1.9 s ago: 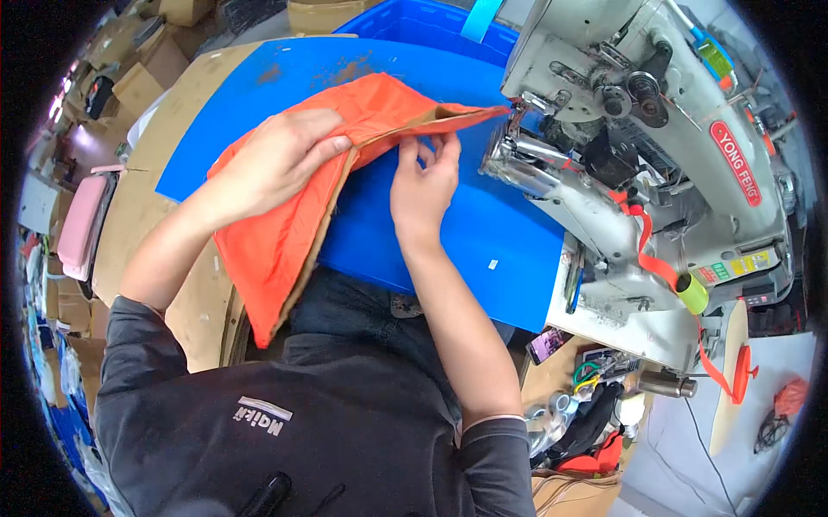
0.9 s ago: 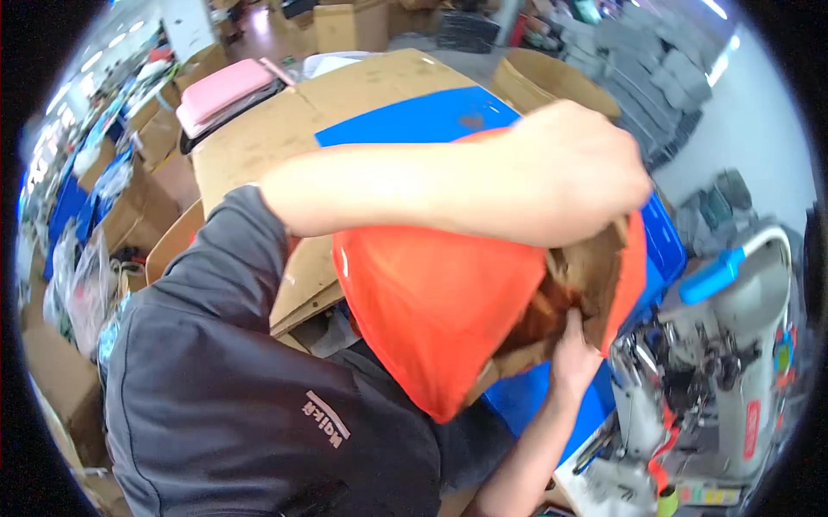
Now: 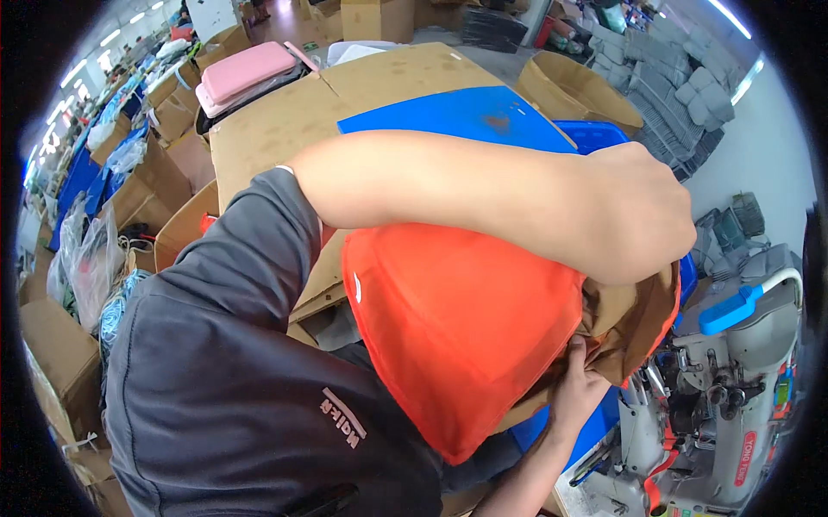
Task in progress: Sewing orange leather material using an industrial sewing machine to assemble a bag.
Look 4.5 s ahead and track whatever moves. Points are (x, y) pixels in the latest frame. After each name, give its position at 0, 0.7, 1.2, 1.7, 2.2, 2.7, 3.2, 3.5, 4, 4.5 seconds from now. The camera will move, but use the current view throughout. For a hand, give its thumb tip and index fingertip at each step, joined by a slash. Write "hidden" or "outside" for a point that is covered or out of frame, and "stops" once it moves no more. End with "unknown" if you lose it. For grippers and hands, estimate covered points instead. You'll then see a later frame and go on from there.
orange bag with tan interior: (498, 317) (490, 343) (486, 349) (490, 343) (523, 302) (551, 282) (523, 297) (534, 290) (547, 283) (539, 295)
left hand: (631, 253)/(634, 240) (533, 390)/(553, 348) (568, 322)/(564, 321) (569, 311)/(561, 311) (610, 286)/(664, 250) (494, 314)/(486, 299) (460, 350)/(482, 339) (467, 339)/(465, 322) (505, 324)/(506, 318) (484, 360)/(473, 355)
right hand: (570, 342)/(594, 326) (560, 356)/(584, 334) (550, 367)/(585, 337) (567, 353)/(603, 332) (437, 383)/(478, 361) (499, 373)/(521, 357) (484, 394)/(498, 383) (465, 410)/(473, 400) (483, 402)/(511, 389) (555, 363)/(542, 364)

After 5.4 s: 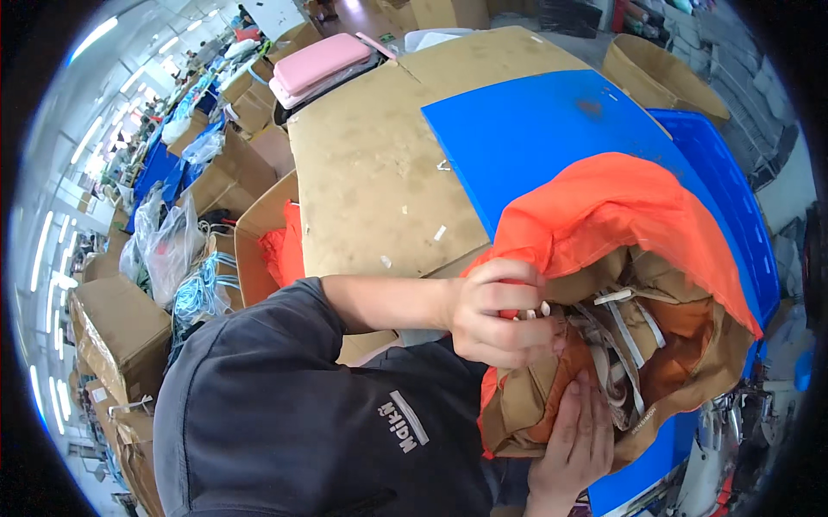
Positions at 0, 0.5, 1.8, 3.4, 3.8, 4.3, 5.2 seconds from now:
orange bag with tan interior: (615, 297) (599, 298) (615, 309) (642, 314) (636, 321) (644, 319) (642, 313)
left hand: (551, 335)/(551, 339) (533, 338)/(546, 343) (555, 405)/(567, 398) (601, 418)/(590, 424) (601, 436)/(597, 429) (605, 438)/(614, 432) (602, 433)/(613, 424)
right hand: (553, 418)/(572, 382) (562, 418)/(575, 389) (599, 447)/(599, 443) (606, 483)/(625, 475) (613, 464)/(624, 454) (628, 456)/(640, 445) (629, 447)/(640, 442)

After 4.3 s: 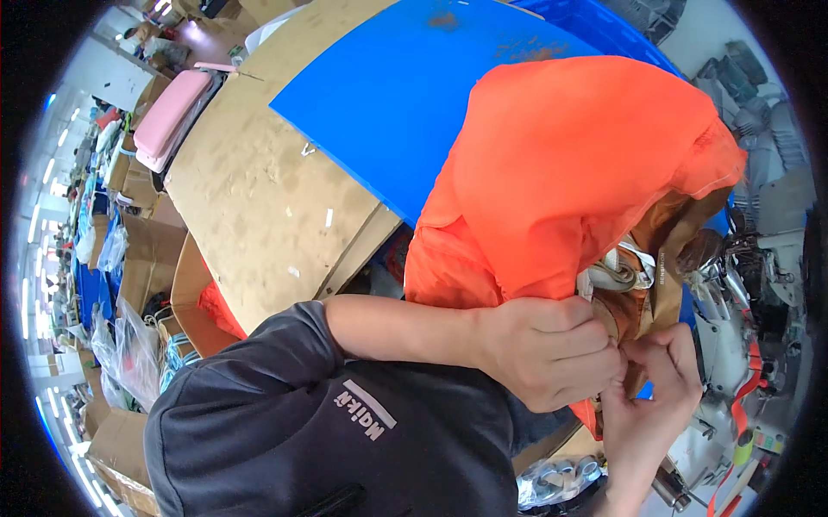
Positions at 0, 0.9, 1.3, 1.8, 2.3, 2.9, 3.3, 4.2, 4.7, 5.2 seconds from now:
orange bag with tan interior: (576, 213) (570, 208) (573, 209) (572, 212) (569, 212) (567, 217) (566, 212) (568, 209) (584, 188) (580, 171)
left hand: (589, 361)/(596, 352) (583, 356)/(589, 345) (593, 337)/(579, 349) (584, 351)/(576, 348) (587, 354)/(563, 362) (589, 361)/(573, 363) (589, 371)/(575, 370) (595, 362)/(597, 351) (562, 347)/(569, 324) (499, 239)/(489, 231)
right hand: (625, 366)/(633, 352) (623, 356)/(632, 348) (626, 347)/(630, 351) (622, 335)/(623, 350) (623, 328)/(617, 363) (633, 327)/(620, 364) (641, 332)/(613, 325) (647, 344)/(634, 340) (711, 329)/(682, 297) (777, 277)/(739, 216)

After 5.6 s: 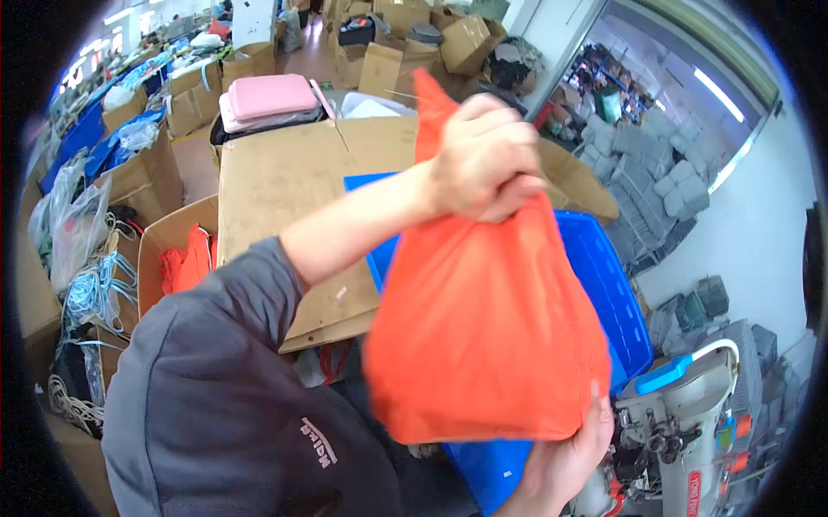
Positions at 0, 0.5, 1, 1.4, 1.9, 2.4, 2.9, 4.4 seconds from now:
orange bag with tan interior: (485, 304) (474, 357) (490, 354) (505, 353) (510, 357) (507, 374) (511, 359) (513, 362)
left hand: (552, 195)/(535, 175) (559, 390)/(575, 363) (493, 471)/(531, 447) (528, 442)/(553, 432) (566, 414)/(592, 401) (604, 405)/(606, 401) (527, 478)/(560, 458) (519, 462)/(543, 450)
right hand: (603, 390)/(589, 369) (549, 424)/(547, 428) (569, 431)/(556, 428) (582, 432)/(569, 427) (578, 438)/(563, 435) (580, 438)/(565, 431) (599, 497)/(593, 489) (573, 440)/(575, 428)

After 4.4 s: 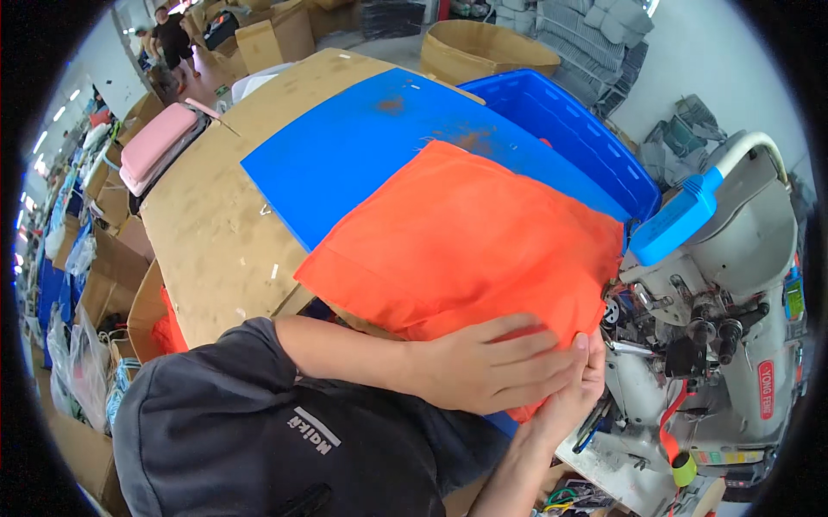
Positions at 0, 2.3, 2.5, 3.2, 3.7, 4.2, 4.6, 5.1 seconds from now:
orange bag with tan interior: (466, 265) (460, 248) (456, 244) (466, 240) (468, 236) (433, 226) (434, 252) (434, 252)
left hand: (520, 390)/(546, 367) (543, 336)/(567, 320) (542, 333)/(565, 316) (550, 315)/(572, 296) (547, 302)/(571, 281) (476, 290)/(497, 275) (565, 345)/(578, 285) (606, 342)/(586, 289)
right hand: (586, 337)/(585, 317) (740, 452)/(750, 456) (706, 481)/(721, 470) (584, 343)/(558, 358) (625, 398)/(620, 390) (703, 407)/(714, 389) (674, 427)/(688, 412) (575, 436)/(591, 434)

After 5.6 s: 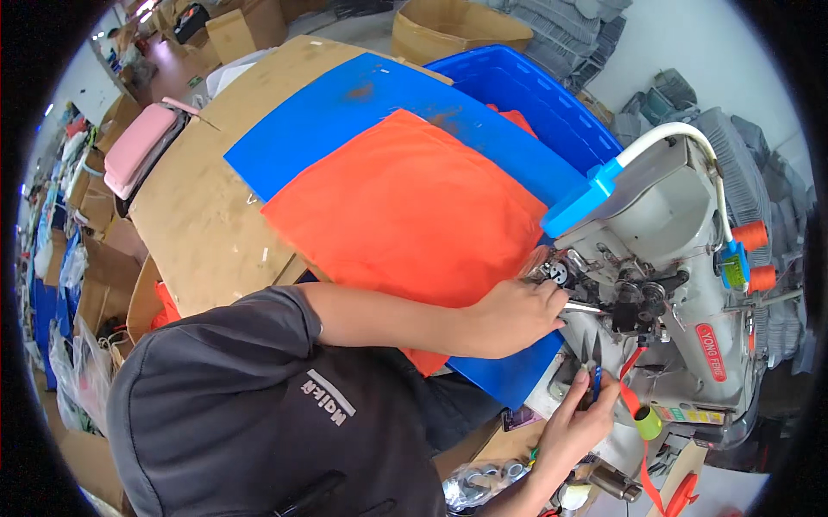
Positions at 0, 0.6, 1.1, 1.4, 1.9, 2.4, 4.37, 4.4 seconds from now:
blue and yellow thread snips: (591, 372) (582, 305) (526, 360) (532, 339) stops
left hand: (558, 328)/(551, 304) (555, 307)/(570, 238) (551, 304)/(575, 266) (560, 289)/(578, 260) (522, 200)/(526, 159) (760, 325)/(766, 306) (782, 322)/(788, 304) (782, 325)/(787, 307)
right hand: (589, 375)/(594, 378) (583, 315)/(597, 308) (518, 366)/(547, 362) (534, 344)/(555, 330) (613, 362)/(613, 346) (738, 337)/(741, 334) unknown

